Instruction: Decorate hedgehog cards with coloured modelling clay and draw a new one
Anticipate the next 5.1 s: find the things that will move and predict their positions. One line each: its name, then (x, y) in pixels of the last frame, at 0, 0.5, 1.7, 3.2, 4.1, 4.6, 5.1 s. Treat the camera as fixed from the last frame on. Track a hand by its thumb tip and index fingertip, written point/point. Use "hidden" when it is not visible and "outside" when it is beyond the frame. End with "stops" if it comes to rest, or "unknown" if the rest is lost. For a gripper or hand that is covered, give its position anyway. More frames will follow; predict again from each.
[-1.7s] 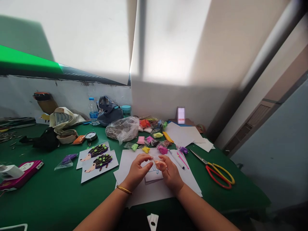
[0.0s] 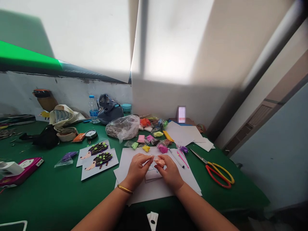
right hand: (156, 165)/(158, 157) (155, 166)/(156, 156) (159, 164)/(155, 158) (161, 162)/(158, 159) (158, 164)/(157, 164) (157, 167)/(156, 156) (157, 165)/(154, 164)

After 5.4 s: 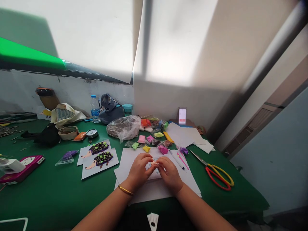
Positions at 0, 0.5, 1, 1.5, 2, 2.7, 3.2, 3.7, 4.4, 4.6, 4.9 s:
right hand: (158, 165)/(155, 164) (158, 165)/(155, 164) (159, 164)/(157, 161) (159, 165)/(156, 162) (159, 165)/(157, 161) (157, 166)/(154, 162) (158, 167)/(156, 167) (157, 166)/(157, 163) (155, 168)/(153, 162) (157, 167)/(155, 159) (160, 166)/(155, 158)

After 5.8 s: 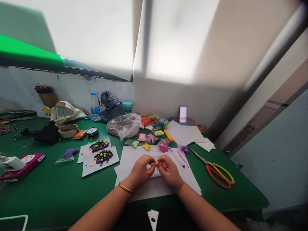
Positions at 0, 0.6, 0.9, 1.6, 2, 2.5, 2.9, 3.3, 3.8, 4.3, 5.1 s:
small plastic bag of peach clay: (158, 164) (158, 160) (158, 161) (159, 163) (159, 163) (159, 163) (159, 163) (159, 162) (161, 161) (172, 150) (174, 147)
left hand: (155, 164)/(155, 165) (151, 156)/(151, 153) (155, 160)/(154, 160) (156, 162)/(158, 163) (154, 163)/(158, 160) (154, 162)/(158, 160) (153, 162)/(156, 161) (152, 158)/(154, 157) (151, 157)/(149, 156) (153, 156)/(151, 153) (148, 153)/(150, 157)
right hand: (158, 164)/(158, 162) (160, 161)/(159, 158) (159, 162)/(159, 156) (161, 161)/(157, 157) (163, 158)/(159, 155) (158, 163)/(158, 159) (157, 165)/(157, 157) (158, 164)/(158, 156) (159, 165)/(160, 155) (171, 151)/(172, 143) (161, 155)/(156, 148)

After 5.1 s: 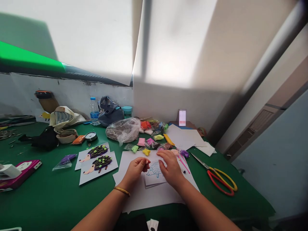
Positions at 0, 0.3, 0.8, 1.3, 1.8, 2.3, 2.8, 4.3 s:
small pinch of peach clay: (148, 162) (149, 160) (152, 160) (153, 164) (153, 166) (151, 165) (153, 164) (147, 161)
left hand: (148, 159)/(150, 163) (151, 162)/(150, 157) (152, 162)/(152, 159) (154, 165)/(152, 165) (154, 164)/(153, 168) (153, 164)/(152, 159) (156, 166)/(155, 168) (150, 160)/(149, 163)
right hand: (161, 160)/(156, 154) (159, 165)/(154, 158) (159, 167)/(154, 160) (154, 168)/(153, 162) (154, 168)/(154, 167) (153, 170)/(151, 168) (154, 169)/(154, 165) (164, 161)/(160, 156)

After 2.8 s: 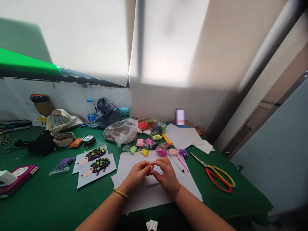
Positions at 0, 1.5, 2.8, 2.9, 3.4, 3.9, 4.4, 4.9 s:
small plastic bag of peach clay: (172, 151) (172, 151) (172, 151) (172, 151) (172, 152) (167, 154) (155, 167) (154, 167)
small pinch of peach clay: (151, 164) (145, 162) (153, 167) (153, 167) (151, 167) (150, 165) (151, 166) hidden
left hand: (153, 166)/(153, 169) (148, 160)/(147, 164) (153, 172)/(154, 165) (154, 173)/(156, 165) (151, 168)/(152, 167) (151, 166)/(151, 164) (151, 167)/(151, 168) (152, 167)/(152, 168)
right hand: (151, 170)/(151, 165) (162, 161)/(158, 156) (153, 168)/(153, 170) (153, 169)/(152, 171) (177, 156)/(172, 146) (168, 157)/(165, 151) (153, 171)/(152, 165) (152, 172)/(151, 164)

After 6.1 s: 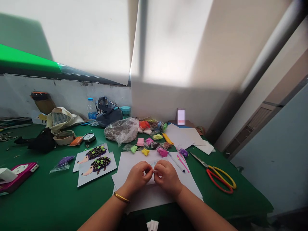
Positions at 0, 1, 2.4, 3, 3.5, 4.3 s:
small plastic bag of peach clay: (155, 171) (154, 157) (152, 155) stops
small pinch of peach clay: hidden (143, 157) (145, 156) (150, 162) stops
left hand: (152, 171)/(151, 174) (145, 158)/(144, 158) (144, 157)/(145, 154) (150, 164)/(150, 161) (151, 165)/(148, 163) (150, 165)/(149, 157)
right hand: (157, 172)/(155, 174) (151, 157)/(151, 153) (160, 158)/(153, 151) (157, 169)/(151, 164) stops

